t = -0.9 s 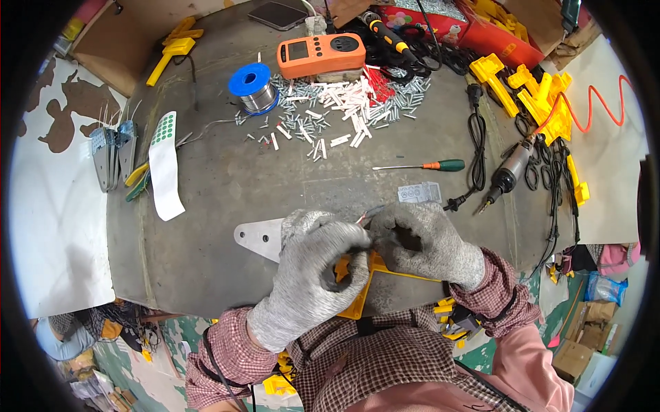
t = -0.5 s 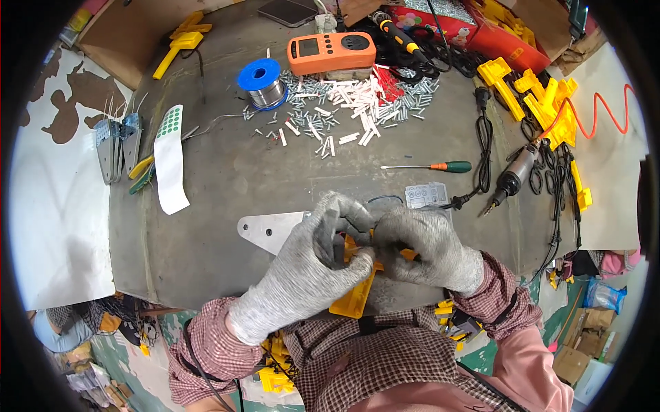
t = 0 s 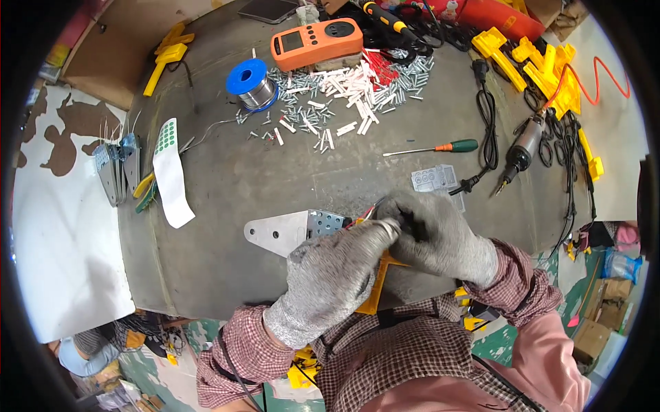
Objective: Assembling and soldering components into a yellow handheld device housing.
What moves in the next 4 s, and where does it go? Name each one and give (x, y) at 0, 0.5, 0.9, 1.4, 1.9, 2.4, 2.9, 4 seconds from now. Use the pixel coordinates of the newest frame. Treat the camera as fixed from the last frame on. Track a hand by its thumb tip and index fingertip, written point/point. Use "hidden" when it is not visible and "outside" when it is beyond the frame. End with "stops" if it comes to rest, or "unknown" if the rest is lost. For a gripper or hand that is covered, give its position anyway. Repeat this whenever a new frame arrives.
black and yellow soldering iron: (384, 15) (384, 15) (384, 15) (384, 15) (384, 15) (384, 15) (462, 75) (417, 103)
white sheet with green stickers: (169, 173) (169, 173) (169, 173) (151, 162) (144, 151) stops
strand of solder wire: (209, 127) (209, 127) (209, 127) (209, 127) (209, 127) (208, 132) (289, 161) (288, 172)
left hand: (368, 250)/(386, 230) (364, 241)/(369, 211) (363, 236)/(375, 215) (154, 195)/(154, 182) (135, 182)/(130, 165) (161, 190)/(166, 169) (336, 207)/(341, 188) (359, 218)/(364, 204)
right hand: (391, 239)/(382, 220) (392, 250)/(374, 220) (405, 236)/(381, 215) (384, 232)/(384, 216) (437, 150)/(425, 135) (394, 58)/(398, 22) (482, 16)/(462, 29) (416, 57)/(402, 76)

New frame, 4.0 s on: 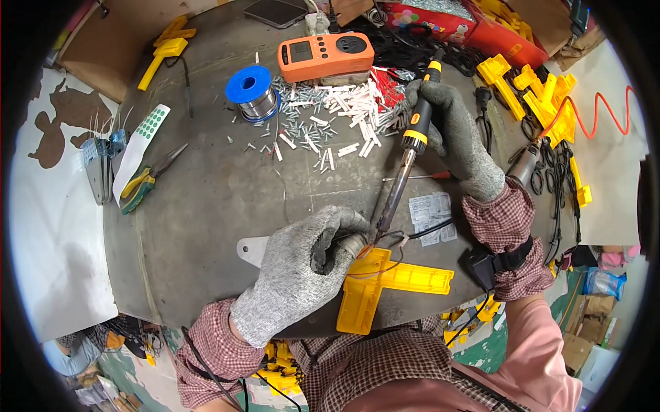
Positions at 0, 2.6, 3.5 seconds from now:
yellow device housing with metal plate and wires: (359, 272) (377, 271) (369, 268)
black and yellow soldering iron: (418, 129) (404, 32) (401, 29)
strand of solder wire: (284, 191) (248, 210) (246, 195)
left hand: (355, 243)/(360, 230) (359, 279)/(368, 262) (356, 265)/(367, 251)
right hand: (423, 83)/(406, 101) (387, 46)/(388, 20) (413, 252)/(406, 241)

